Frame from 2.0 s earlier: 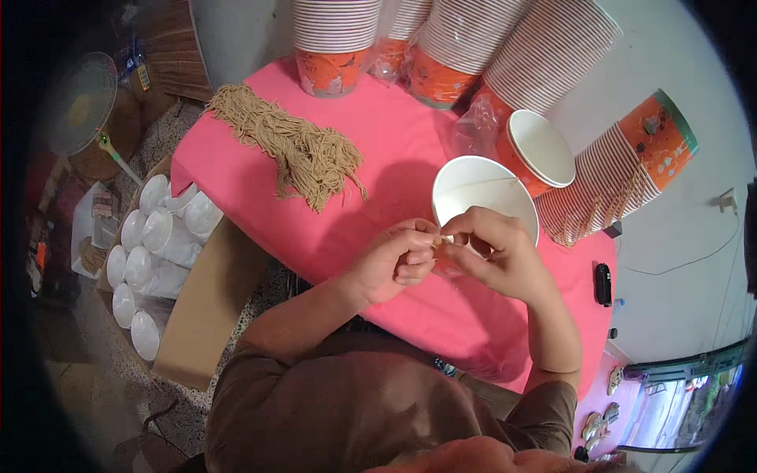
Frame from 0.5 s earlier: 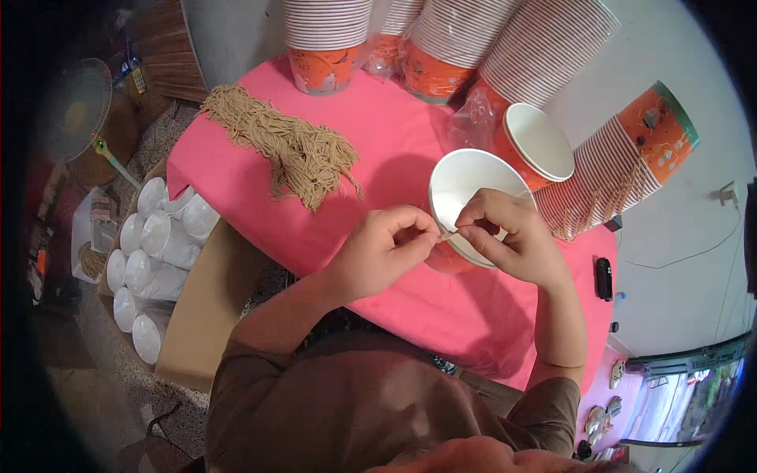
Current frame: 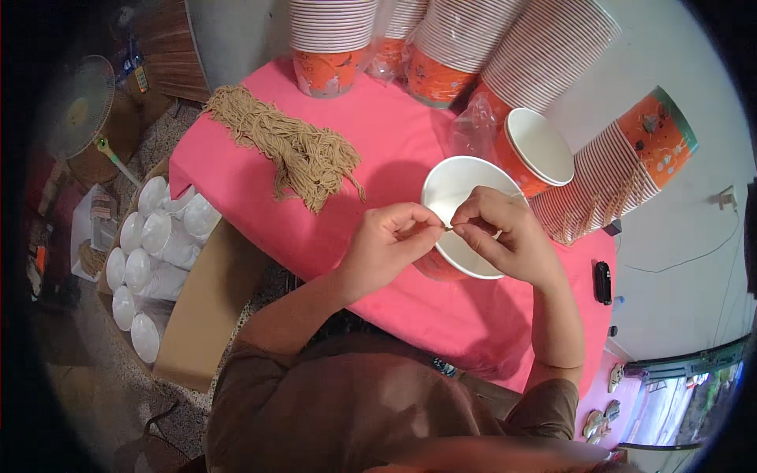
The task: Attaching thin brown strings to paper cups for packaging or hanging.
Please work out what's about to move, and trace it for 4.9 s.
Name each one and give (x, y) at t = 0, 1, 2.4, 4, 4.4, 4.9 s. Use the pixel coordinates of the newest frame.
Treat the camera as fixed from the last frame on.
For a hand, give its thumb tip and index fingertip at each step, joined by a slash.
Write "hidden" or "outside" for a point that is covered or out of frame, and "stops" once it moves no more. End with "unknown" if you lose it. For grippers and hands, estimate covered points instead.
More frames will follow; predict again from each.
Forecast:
orange paper cup: (471, 207) (458, 218) (462, 223) (476, 220) (477, 222) (481, 232)
thin brown string: (448, 228) (448, 232) (451, 214) (427, 272) (426, 271) (421, 274)
left hand: (436, 233)/(441, 229) (419, 235)/(423, 234) (417, 242)/(413, 238) (422, 234)/(420, 241) (418, 234)/(420, 237) (431, 232)/(429, 235)
right hand: (465, 230)/(464, 226) (476, 214)/(468, 203) (489, 206)/(488, 198) (457, 313)/(460, 309) (453, 317)/(448, 300) (438, 322)/(428, 306)

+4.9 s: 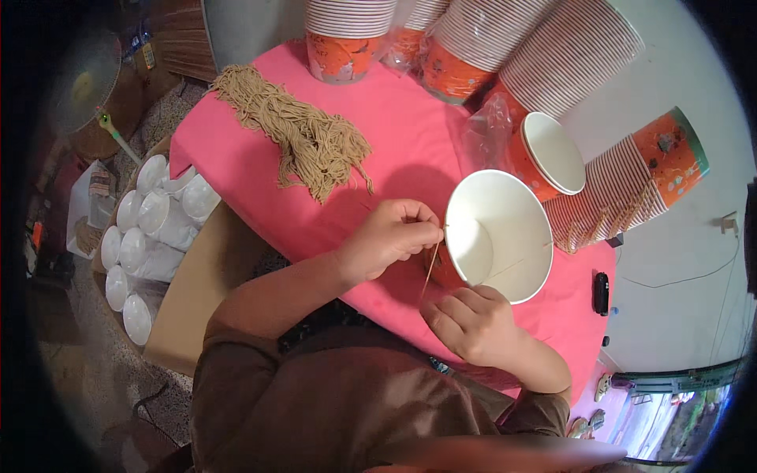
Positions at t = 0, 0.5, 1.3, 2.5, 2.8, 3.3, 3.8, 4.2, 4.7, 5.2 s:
orange paper cup: (493, 236) (499, 238) (509, 236) (690, 146) (689, 165) (677, 162) (674, 164) (675, 155) stops
thin brown string: (428, 274) (440, 273) (513, 233) (703, 172) (698, 181) (683, 181) (677, 182) (645, 185) hidden hidden
orange paper cup: (529, 170) (529, 170) (529, 170) (529, 170) (529, 170) (529, 170) (529, 170) (529, 170) (507, 173) (526, 159)
orange paper cup: (552, 153) (552, 153) (552, 153) (552, 153) (552, 153) (552, 153) (552, 153) (552, 153) (517, 157) (507, 211)
left hand: (442, 232)/(439, 234) (443, 242)/(448, 236) (461, 200)/(472, 181) (637, 153)/(637, 113) (682, 154)/(658, 103) (668, 170)/(653, 128) (666, 163)/(646, 110) (639, 159)/(622, 125) (504, 204)/(519, 191) (513, 206)/(529, 196)
right hand: (442, 325)/(433, 308) (460, 321)/(454, 309) (530, 299)/(547, 267) (732, 150)/(727, 163) (720, 155)/(718, 170) (714, 158)/(711, 174) (716, 158)/(706, 170) (656, 225)/(651, 222) (575, 214)/(582, 204) (552, 206)/(559, 181)

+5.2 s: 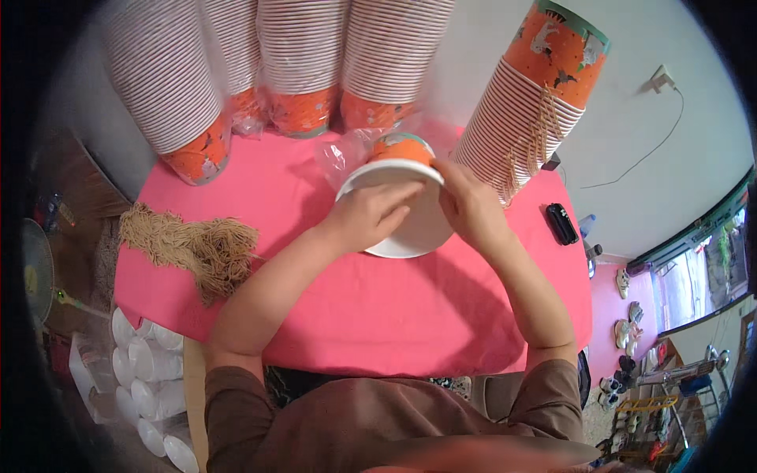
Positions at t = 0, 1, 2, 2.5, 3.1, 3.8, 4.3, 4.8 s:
orange paper cup: (400, 154) (374, 224) (381, 289) (345, 284) (328, 253) (359, 259) (351, 243) (351, 244)
orange paper cup: (405, 218) (410, 183) (425, 234) (390, 211) (429, 144) (411, 156) stops
left hand: (404, 214)/(416, 193) (366, 271)/(321, 190) (390, 333)/(339, 258) (358, 325)/(297, 257) (313, 317)/(286, 251) (294, 299)/(291, 288) (259, 284)/(258, 275) (276, 291)/(272, 290)
right hand: (445, 189)/(439, 161) (460, 181)/(454, 162) (441, 289)/(450, 287) (476, 192)/(477, 189) (420, 169)/(418, 160) (383, 278)/(384, 268) (363, 281)/(362, 270) (365, 280)/(363, 270)

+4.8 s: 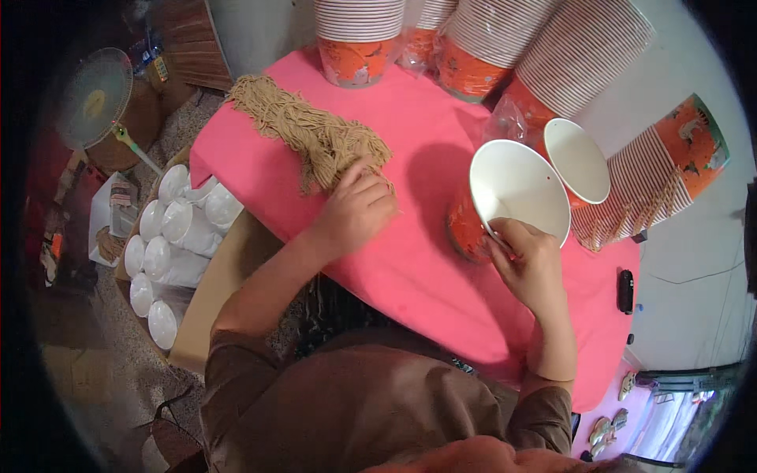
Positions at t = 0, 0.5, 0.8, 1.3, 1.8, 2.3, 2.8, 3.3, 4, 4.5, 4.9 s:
orange paper cup: (509, 203) (507, 196) (510, 196) (513, 197) (509, 203) (509, 203) (505, 203) (504, 220) (493, 220) (492, 215) (491, 221)
thin brown string: hidden (386, 205) (391, 204) (488, 213) (510, 220) (514, 227) (488, 204) (488, 243) (459, 227) (476, 195) (462, 233)
left hand: (390, 213)/(387, 210) (465, 234)/(461, 230) (471, 231)/(467, 228) (474, 230)/(466, 219) (414, 217)/(422, 203) (422, 227)/(443, 221) (435, 195)/(447, 190) (444, 204)/(449, 201) stops
right hand: (492, 242)/(497, 233) (507, 226)/(507, 216) (502, 226)/(499, 219) (511, 214)/(506, 207) (668, 243)/(669, 240) (551, 242)/(550, 213) (509, 213)/(507, 203) (446, 192)/(445, 186) (468, 202)/(455, 189) (498, 185)/(500, 174) (465, 196)/(473, 191)

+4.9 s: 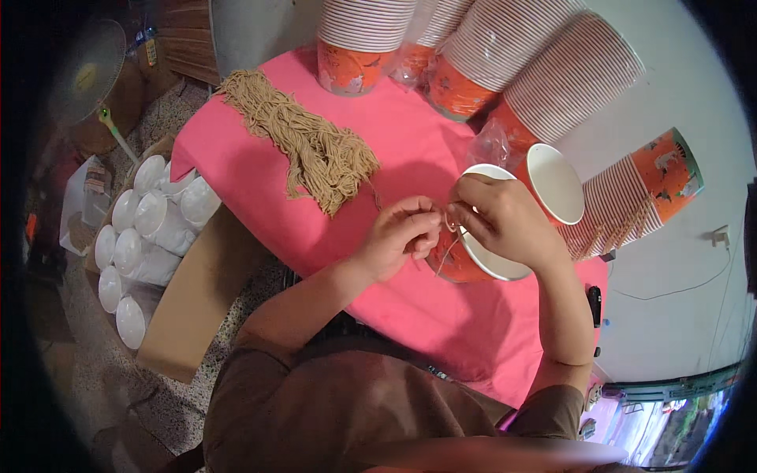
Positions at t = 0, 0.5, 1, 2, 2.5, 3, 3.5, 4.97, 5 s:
thin brown string: (450, 246) (445, 248) (450, 217) (454, 210) (459, 208) (460, 203) (456, 202) (486, 202) (486, 202)
left hand: (435, 216)/(440, 216) (440, 222)/(440, 218) (428, 214)/(431, 210) (436, 213)/(442, 212) (440, 214)/(445, 209) (439, 219)/(443, 216) (449, 214)/(449, 196) (434, 216)/(435, 206) (437, 216)/(438, 206)
right hand: (456, 212)/(463, 207) (455, 216)/(462, 217) (460, 222)/(464, 217) (471, 213)/(473, 207) (478, 208)/(476, 202) (479, 198)/(476, 191) (469, 201)/(472, 195) (525, 198)/(533, 184) (524, 200)/(533, 186)

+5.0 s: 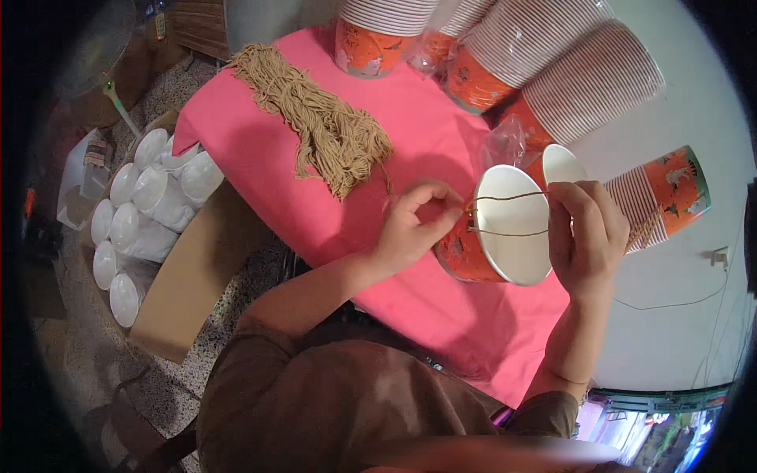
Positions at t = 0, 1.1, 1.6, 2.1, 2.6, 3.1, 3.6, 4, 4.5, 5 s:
orange paper cup: (497, 228) (528, 228) (501, 221) (519, 231) (519, 231) (519, 231) (519, 231) (523, 225) (531, 229) (532, 226)
thin brown string: (506, 197) (536, 247) (581, 224) (585, 250) (563, 223) (539, 207) (523, 209) (559, 195) (545, 213) (516, 221)
left hand: (451, 207)/(453, 196) (480, 266)/(499, 257) (463, 173)/(474, 164) (561, 255)/(573, 248) (499, 217)/(501, 224) (487, 253)/(484, 251) (441, 217)/(457, 211) (434, 254)/(460, 247) (436, 264)/(466, 256) (440, 262)/(466, 254)
right hand: (547, 199)/(559, 186) (578, 299)/(580, 286) (624, 276)/(616, 262) (609, 243)/(615, 231) (594, 221)/(597, 210) (507, 266)/(510, 223) (511, 243)/(510, 240) (493, 262)/(494, 258) (487, 271)/(494, 268) (481, 272)/(484, 266)

